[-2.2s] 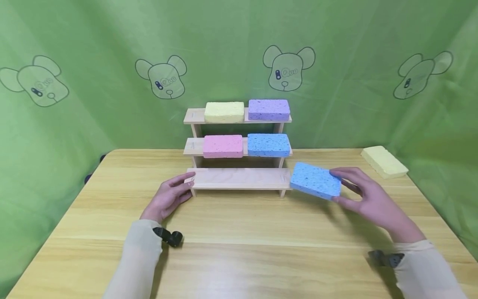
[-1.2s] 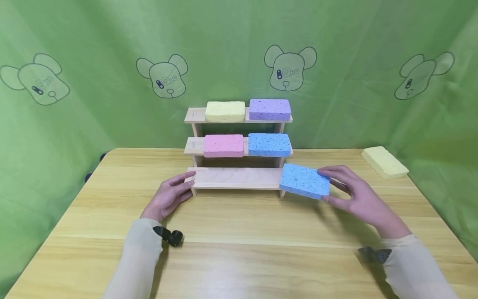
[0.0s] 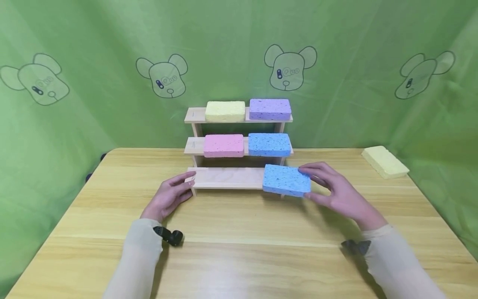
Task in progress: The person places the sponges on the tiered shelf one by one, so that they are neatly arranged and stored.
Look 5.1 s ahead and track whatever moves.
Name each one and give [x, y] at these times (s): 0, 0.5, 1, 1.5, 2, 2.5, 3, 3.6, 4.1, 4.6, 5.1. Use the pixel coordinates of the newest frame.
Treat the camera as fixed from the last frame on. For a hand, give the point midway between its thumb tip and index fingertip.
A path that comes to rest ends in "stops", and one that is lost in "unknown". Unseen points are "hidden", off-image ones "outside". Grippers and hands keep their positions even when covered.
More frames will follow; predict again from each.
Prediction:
blue sponge: [287, 180] [279, 178] [267, 179] [258, 179] [250, 180] [241, 180] [233, 178] [227, 179] [222, 178] stops
right hand: [312, 181] [303, 178] [292, 178] [283, 179] [275, 179] [266, 180] [258, 179] [252, 179] [247, 179] [246, 179] [258, 179]

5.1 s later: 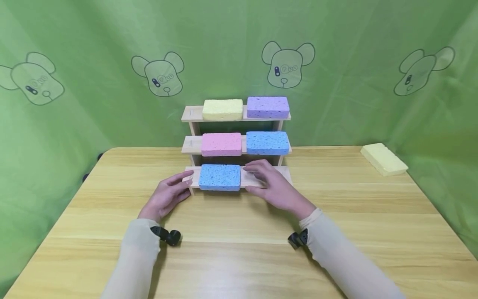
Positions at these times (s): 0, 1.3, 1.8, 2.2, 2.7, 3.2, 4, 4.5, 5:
right hand: [256, 178] [278, 183] [285, 185] [292, 186] [303, 186] [318, 183] [345, 178] [358, 176] [369, 174]

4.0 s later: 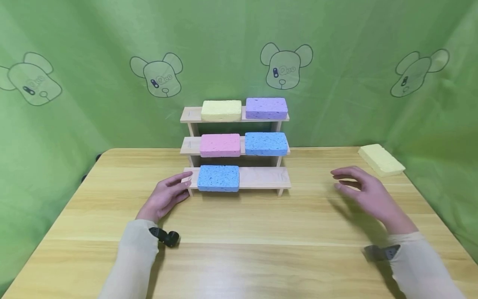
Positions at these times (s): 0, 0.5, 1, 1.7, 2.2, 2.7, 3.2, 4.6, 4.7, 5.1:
yellow sponge: [382, 159] [382, 159] [382, 159] [382, 159] [382, 159] [379, 159] [377, 160] [353, 162] [350, 163] [342, 163]
right hand: [343, 178] [356, 176] [367, 174] [392, 166] [399, 161] [398, 164] [396, 165] [372, 165] [370, 166] [364, 166]

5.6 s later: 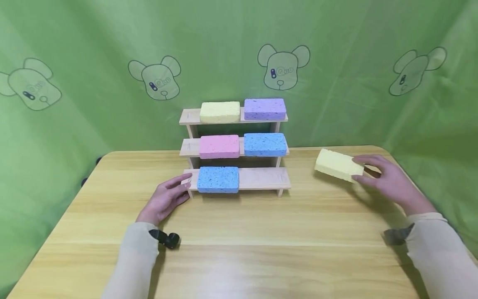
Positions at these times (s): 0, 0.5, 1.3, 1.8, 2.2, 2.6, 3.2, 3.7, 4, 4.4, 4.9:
yellow sponge: [339, 165] [335, 170] [331, 173] [325, 174] [323, 176] [319, 178] [313, 180] [303, 180] [301, 182] [293, 181] [284, 182]
right hand: [362, 168] [357, 171] [353, 173] [348, 175] [347, 177] [344, 179] [338, 181] [329, 182] [325, 183] [317, 182] [308, 182]

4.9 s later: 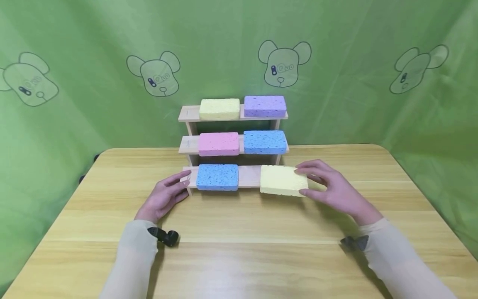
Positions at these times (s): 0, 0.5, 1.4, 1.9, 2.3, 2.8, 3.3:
yellow sponge: [284, 180] [274, 179] [267, 176] stops
right hand: [308, 181] [299, 179] [291, 174] [290, 174] [289, 174] [294, 174] [304, 173]

